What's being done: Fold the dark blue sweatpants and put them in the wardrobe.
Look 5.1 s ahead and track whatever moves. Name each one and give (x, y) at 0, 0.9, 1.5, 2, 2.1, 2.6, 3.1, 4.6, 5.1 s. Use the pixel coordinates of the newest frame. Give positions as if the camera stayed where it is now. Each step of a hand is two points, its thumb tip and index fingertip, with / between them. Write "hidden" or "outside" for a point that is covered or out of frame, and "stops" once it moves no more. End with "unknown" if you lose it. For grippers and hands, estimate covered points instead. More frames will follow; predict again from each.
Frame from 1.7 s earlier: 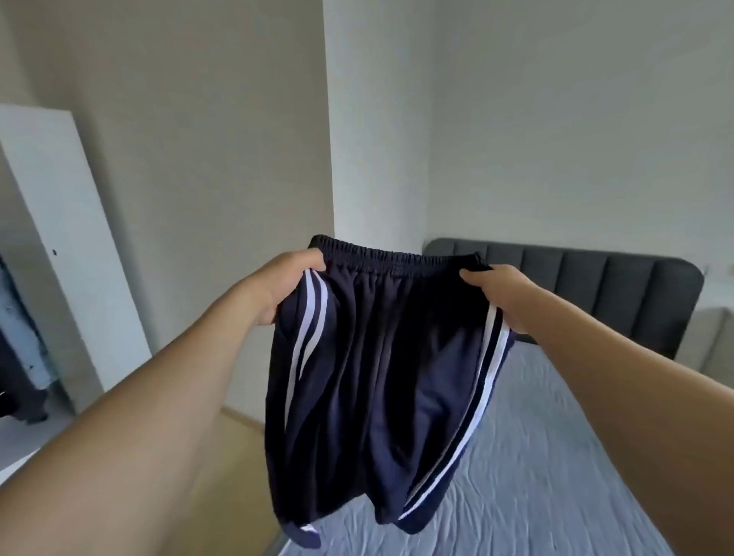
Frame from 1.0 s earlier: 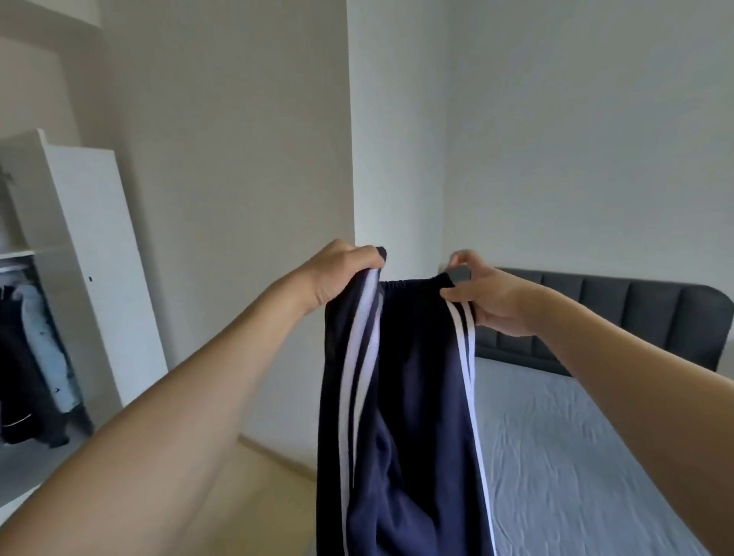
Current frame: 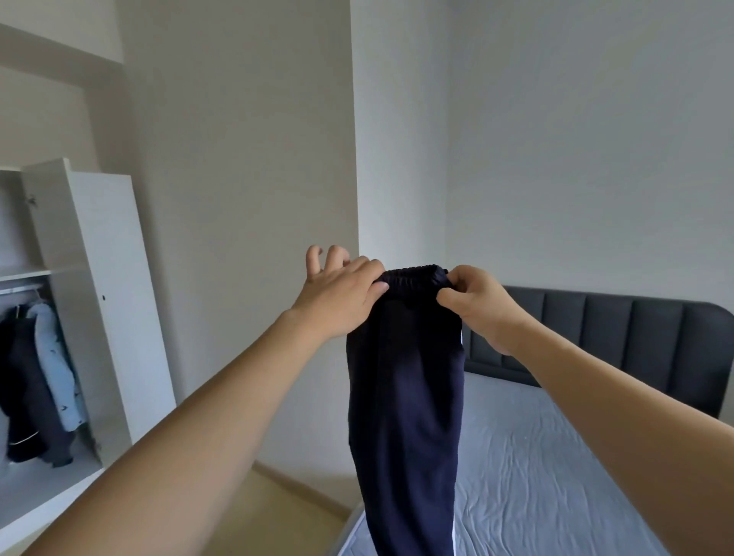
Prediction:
dark blue sweatpants with white stripes: (406, 407) (377, 446) (414, 508) outside outside outside outside outside outside
left hand: (384, 278)/(373, 281) (334, 335)/(350, 321) (405, 429)/(413, 424) (431, 524)/(435, 517) (429, 516)/(430, 503) outside outside outside outside
right hand: (441, 295)/(444, 296) (424, 315)/(379, 318) (469, 438)/(446, 434) (476, 544)/(473, 527) (475, 532)/(477, 514) outside outside outside outside

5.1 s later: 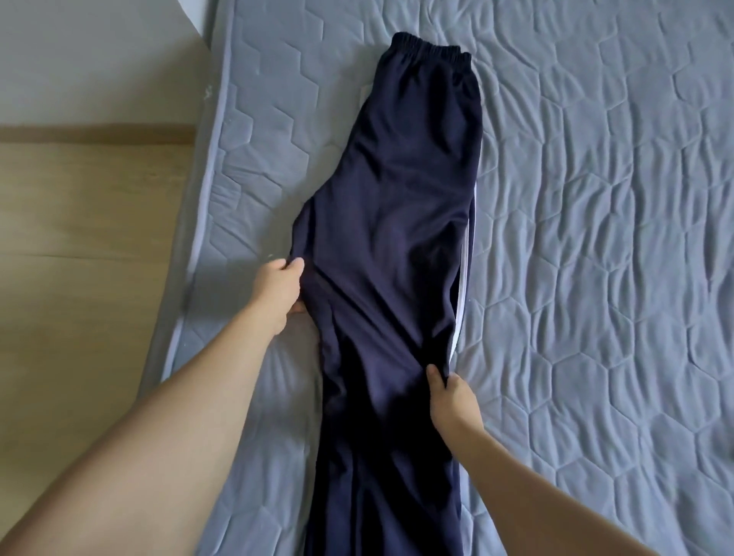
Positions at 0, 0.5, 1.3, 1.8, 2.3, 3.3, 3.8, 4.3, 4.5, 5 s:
dark blue sweatpants with white stripes: (390, 292) (384, 328) (381, 317) (381, 330) (380, 327) (383, 380) hidden hidden hidden hidden
left hand: (304, 262)/(307, 269) (290, 358)/(288, 378) outside outside outside outside unknown
right hand: (434, 364)/(434, 385) (461, 441)/(458, 462) outside outside outside outside unknown

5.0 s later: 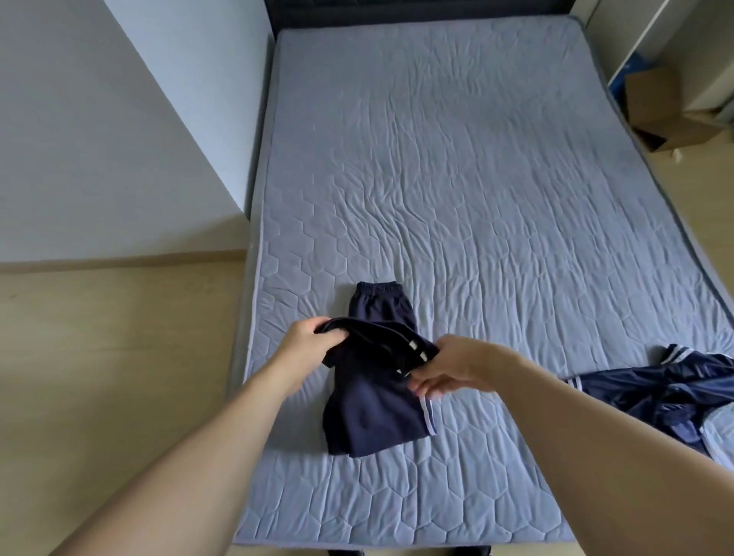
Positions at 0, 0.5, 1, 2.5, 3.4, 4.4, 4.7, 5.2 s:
dark blue sweatpants with white stripes: (376, 378) (380, 357) (378, 356) (378, 368) stops
left hand: (345, 333)/(349, 333) (357, 299)/(363, 290) (356, 296)/(357, 296) (367, 316)/(362, 319) (357, 339)/(355, 342) (351, 418)/(347, 430) (372, 470)/(380, 442) (354, 442)/(362, 436)
right hand: (417, 380)/(414, 382) (410, 296)/(415, 313) (404, 288)/(402, 297) (394, 343)/(399, 347) (403, 352)/(411, 351) (410, 408)/(419, 424) (425, 432)/(432, 409) (423, 433)/(416, 432)

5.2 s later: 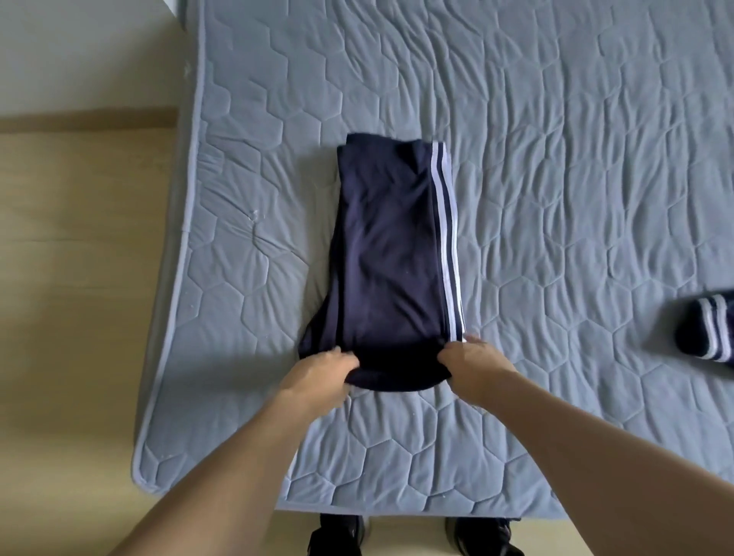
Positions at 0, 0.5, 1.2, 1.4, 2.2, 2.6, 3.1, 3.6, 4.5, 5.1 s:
dark blue sweatpants with white stripes: (392, 266) (404, 345) (404, 315) (403, 314) (342, 310) hidden hidden hidden hidden hidden
left hand: (342, 374)/(356, 365) (344, 349)/(342, 347) (353, 289)/(341, 295) (356, 275)/(333, 278) (122, 171)/(203, 267) unknown
right hand: (455, 366)/(442, 364) (474, 346)/(475, 351) (455, 283)/(472, 283) (442, 276)/(473, 274) (417, 132)/(437, 226) unknown

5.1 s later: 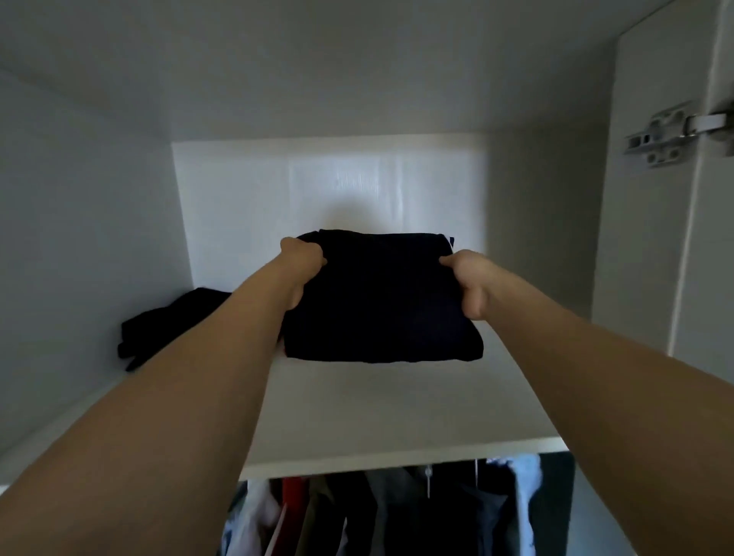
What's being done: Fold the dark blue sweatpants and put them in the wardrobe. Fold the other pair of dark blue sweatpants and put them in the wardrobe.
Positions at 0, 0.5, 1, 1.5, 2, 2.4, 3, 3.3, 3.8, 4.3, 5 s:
dark blue sweatpants with white stripes: (382, 298) (405, 255) (394, 259) (339, 298) (335, 295) (335, 295) (335, 295) hidden hidden hidden hidden
right hand: (441, 265)/(424, 272) (457, 240)/(449, 244) (439, 255)/(432, 261) (371, 295)/(372, 298) (409, 288)/(420, 281) (518, 307)/(528, 279) outside unknown

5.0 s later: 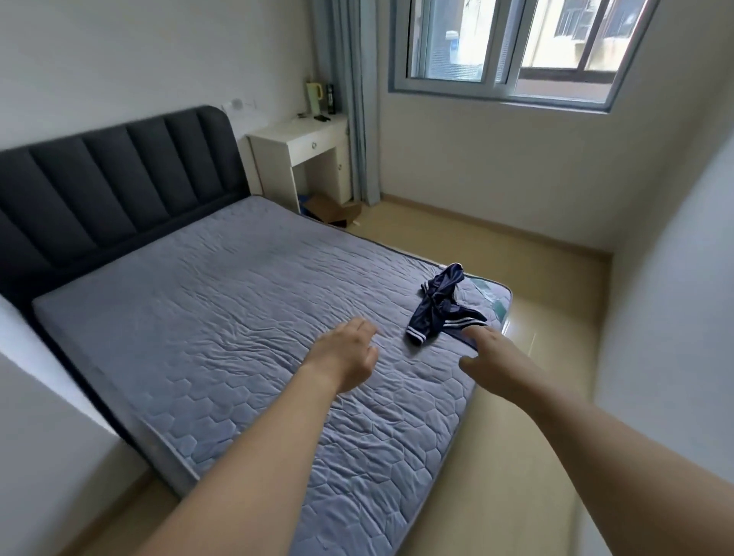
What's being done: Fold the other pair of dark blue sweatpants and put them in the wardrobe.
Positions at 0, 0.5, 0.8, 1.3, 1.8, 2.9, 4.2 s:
shiny dark blue sweatpants with striped cuffs: (442, 312) (442, 312) (442, 312) (442, 312) (445, 305) (381, 228) (315, 168)
left hand: (374, 345)/(375, 326) (406, 267)/(403, 270) (425, 255)/(424, 260) (451, 287)/(454, 290) (440, 304)/(438, 305) (338, 193)/(340, 189) (225, 62)/(216, 70)
right hand: (461, 360)/(460, 335) (482, 267)/(475, 262) (480, 252)/(470, 250) (466, 278)/(460, 278) (458, 297)/(449, 289) (377, 179)/(378, 186) (289, 33)/(285, 59)

